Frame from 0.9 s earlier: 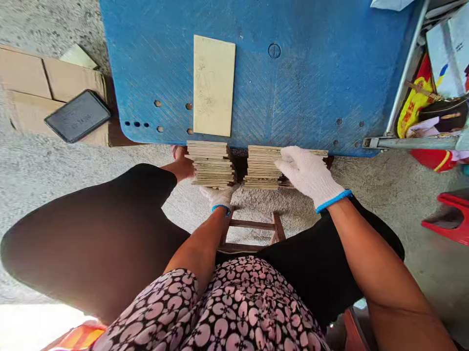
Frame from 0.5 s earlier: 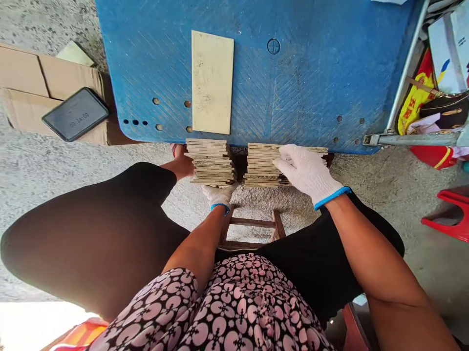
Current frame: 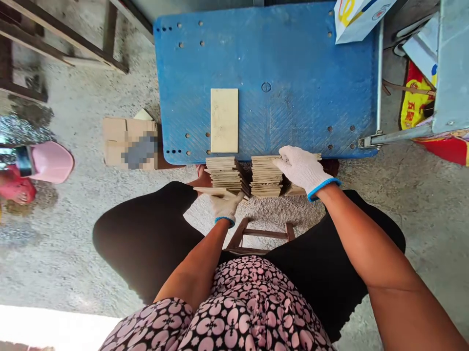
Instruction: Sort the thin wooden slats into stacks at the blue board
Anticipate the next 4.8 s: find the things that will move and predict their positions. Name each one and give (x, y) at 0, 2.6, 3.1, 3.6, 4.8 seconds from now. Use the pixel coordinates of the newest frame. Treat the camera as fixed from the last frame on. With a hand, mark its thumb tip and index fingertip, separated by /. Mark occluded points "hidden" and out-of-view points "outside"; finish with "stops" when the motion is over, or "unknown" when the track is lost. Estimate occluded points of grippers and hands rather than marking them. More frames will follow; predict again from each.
thin pale wooden slat: (213, 192) hidden (223, 117) stops
right hand: (276, 160)/(282, 162) (276, 169)/(284, 170) (277, 169)/(284, 169) (280, 167)/(286, 164) (276, 173)/(283, 170)

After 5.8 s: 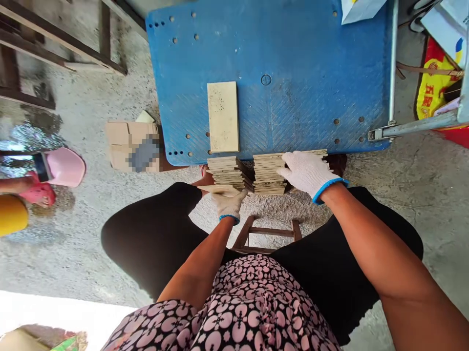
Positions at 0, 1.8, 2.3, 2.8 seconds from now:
thin pale wooden slat: (218, 189) hidden hidden (222, 115)

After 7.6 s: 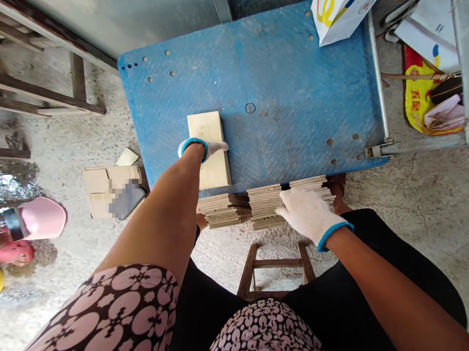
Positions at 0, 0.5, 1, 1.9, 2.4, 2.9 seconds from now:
right hand: (279, 209)/(286, 205) (277, 209)/(285, 205) (277, 209)/(285, 206) (275, 209)/(283, 205) (279, 204)/(284, 199) (258, 307)/(253, 292)

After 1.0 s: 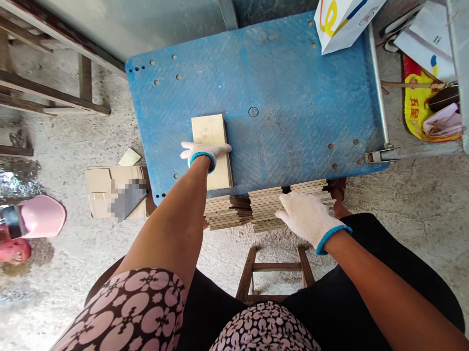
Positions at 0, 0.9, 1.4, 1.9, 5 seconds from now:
left hand: (230, 148)/(197, 143) (228, 142)/(195, 140) (224, 153)/(192, 138) (249, 242)/(240, 207) unknown
right hand: (278, 211)/(286, 208) (276, 212)/(284, 208) (280, 206)/(285, 201) (261, 307)/(255, 293) unknown

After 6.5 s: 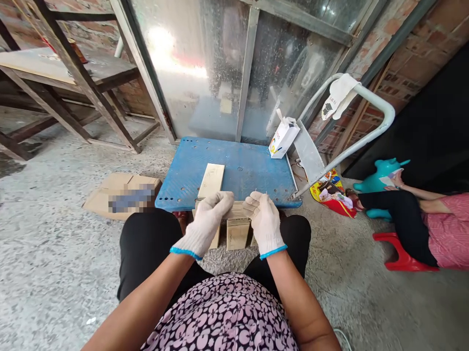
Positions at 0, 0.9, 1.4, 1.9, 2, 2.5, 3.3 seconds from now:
left hand: (236, 197)/(231, 208) (271, 240)/(270, 239) (280, 245)/(275, 252) (265, 237)/(264, 231) (268, 237)/(269, 230) (271, 238)/(269, 241) (257, 238)/(257, 243)
right hand: (265, 193)/(253, 197) (290, 195)/(270, 193) (283, 195)/(266, 193) (286, 191)/(264, 189) (284, 190)/(263, 188) (285, 192)/(267, 189) (266, 189)/(258, 190)

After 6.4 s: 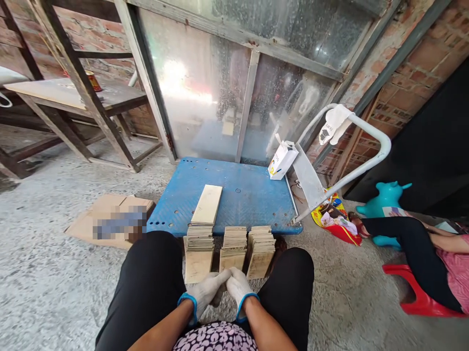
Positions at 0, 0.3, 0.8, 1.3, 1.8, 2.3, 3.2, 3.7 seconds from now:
right hand: (227, 276)/(223, 282) (225, 275)/(221, 278) (228, 276)/(224, 277) (228, 270)/(224, 275) (224, 278)/(222, 275) (223, 289)/(216, 287) (223, 285)/(218, 280) (224, 291)/(216, 289)

